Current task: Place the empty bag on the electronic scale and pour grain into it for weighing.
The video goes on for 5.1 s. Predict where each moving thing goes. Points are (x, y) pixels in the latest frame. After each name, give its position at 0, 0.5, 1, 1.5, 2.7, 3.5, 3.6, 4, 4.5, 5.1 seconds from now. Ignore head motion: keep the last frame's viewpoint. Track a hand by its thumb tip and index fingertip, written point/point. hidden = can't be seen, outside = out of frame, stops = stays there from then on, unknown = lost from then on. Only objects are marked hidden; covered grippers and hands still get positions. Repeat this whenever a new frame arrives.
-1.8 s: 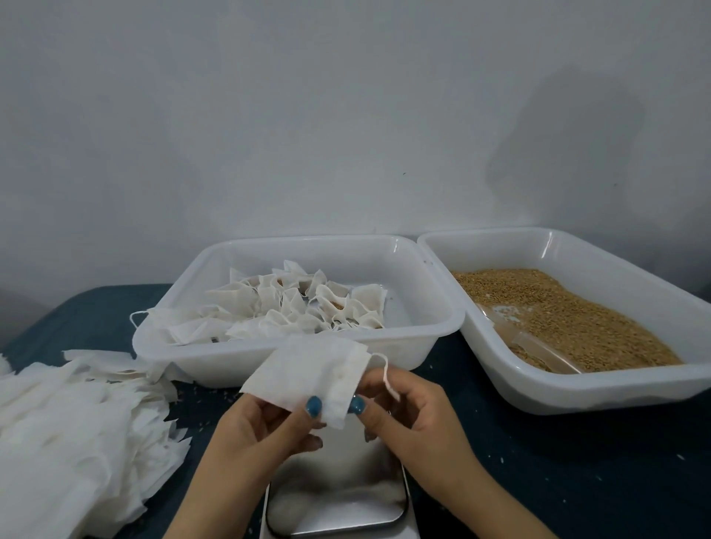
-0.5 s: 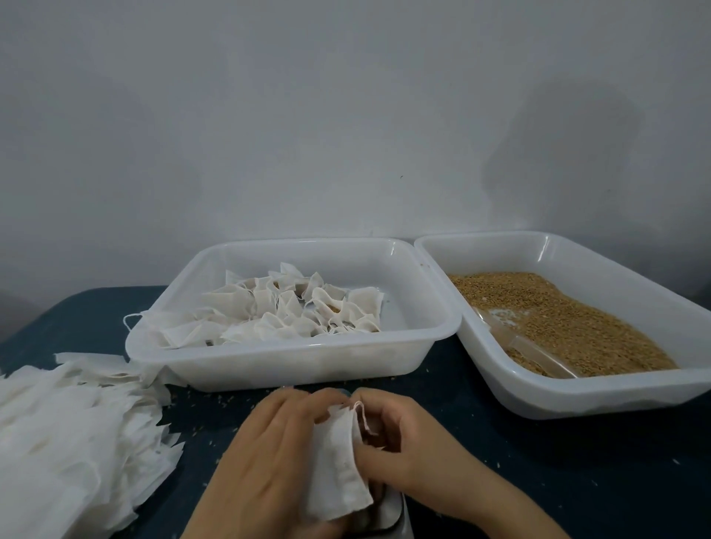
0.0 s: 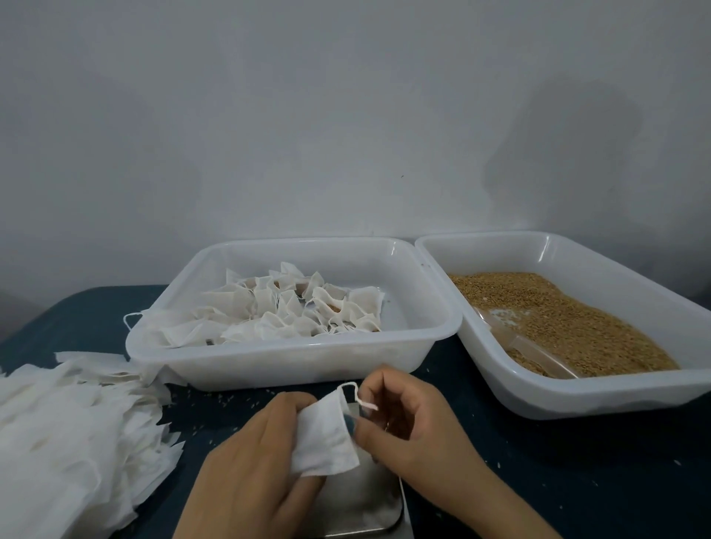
white drawstring filter bag: (321, 440) (311, 451) (309, 459) (309, 457) (283, 420) (287, 421) stops
clear plastic scoop: (519, 343) (519, 343) (519, 343) (519, 343) (510, 331) (525, 349) (525, 347) (583, 297) (500, 322) (506, 273)
right hand: (342, 425)/(368, 424) (317, 456)/(323, 440) (333, 427)/(328, 428) (332, 433)/(324, 414) (512, 344)/(538, 350) (544, 351)/(557, 362) (547, 353)/(559, 365) (605, 322)/(599, 316) (514, 334)/(513, 347) (525, 292)/(530, 294)

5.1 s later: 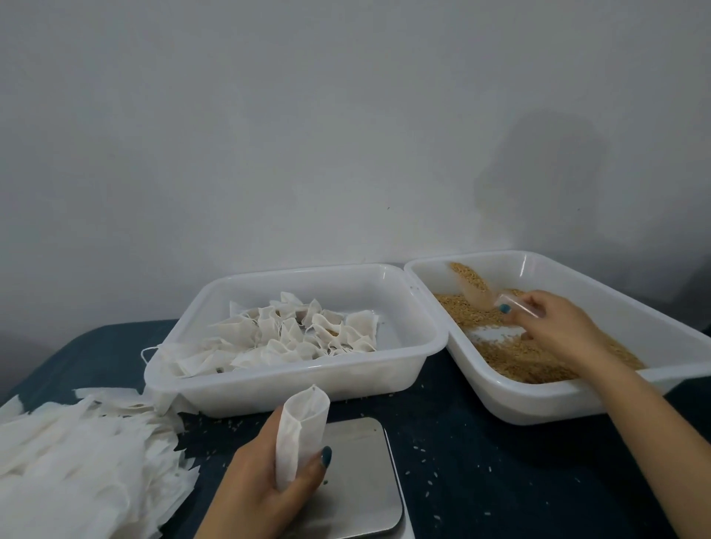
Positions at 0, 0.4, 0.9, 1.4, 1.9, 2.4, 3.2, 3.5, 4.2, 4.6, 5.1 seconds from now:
white drawstring filter bag: (299, 436) (289, 435) (293, 439) (303, 458) (300, 466) (285, 457) (279, 453) (312, 441) (331, 467) (326, 457) (326, 457)
clear plastic scoop: (482, 292) (414, 328) (380, 371) (364, 387) (365, 382) (379, 384) (501, 352) (507, 370) stops
left hand: (331, 460)/(315, 398) (319, 456)/(302, 405) (313, 458)/(293, 428) (326, 475)/(313, 439) (336, 469)/(321, 434) (324, 451)/(308, 430) (284, 391)/(312, 394) (327, 382)/(347, 391) (324, 408)/(337, 399) (290, 403)/(304, 392) (281, 397)/(296, 395)
right hand: (501, 309)/(506, 310) (459, 334)/(443, 314) (435, 360)/(407, 335) (423, 352)/(391, 333) (424, 340)/(388, 322) (435, 371)/(410, 349) (507, 344)/(517, 343) (346, 397)/(335, 377) (335, 441)/(340, 435) (363, 408)/(360, 417) (366, 408)/(366, 422)

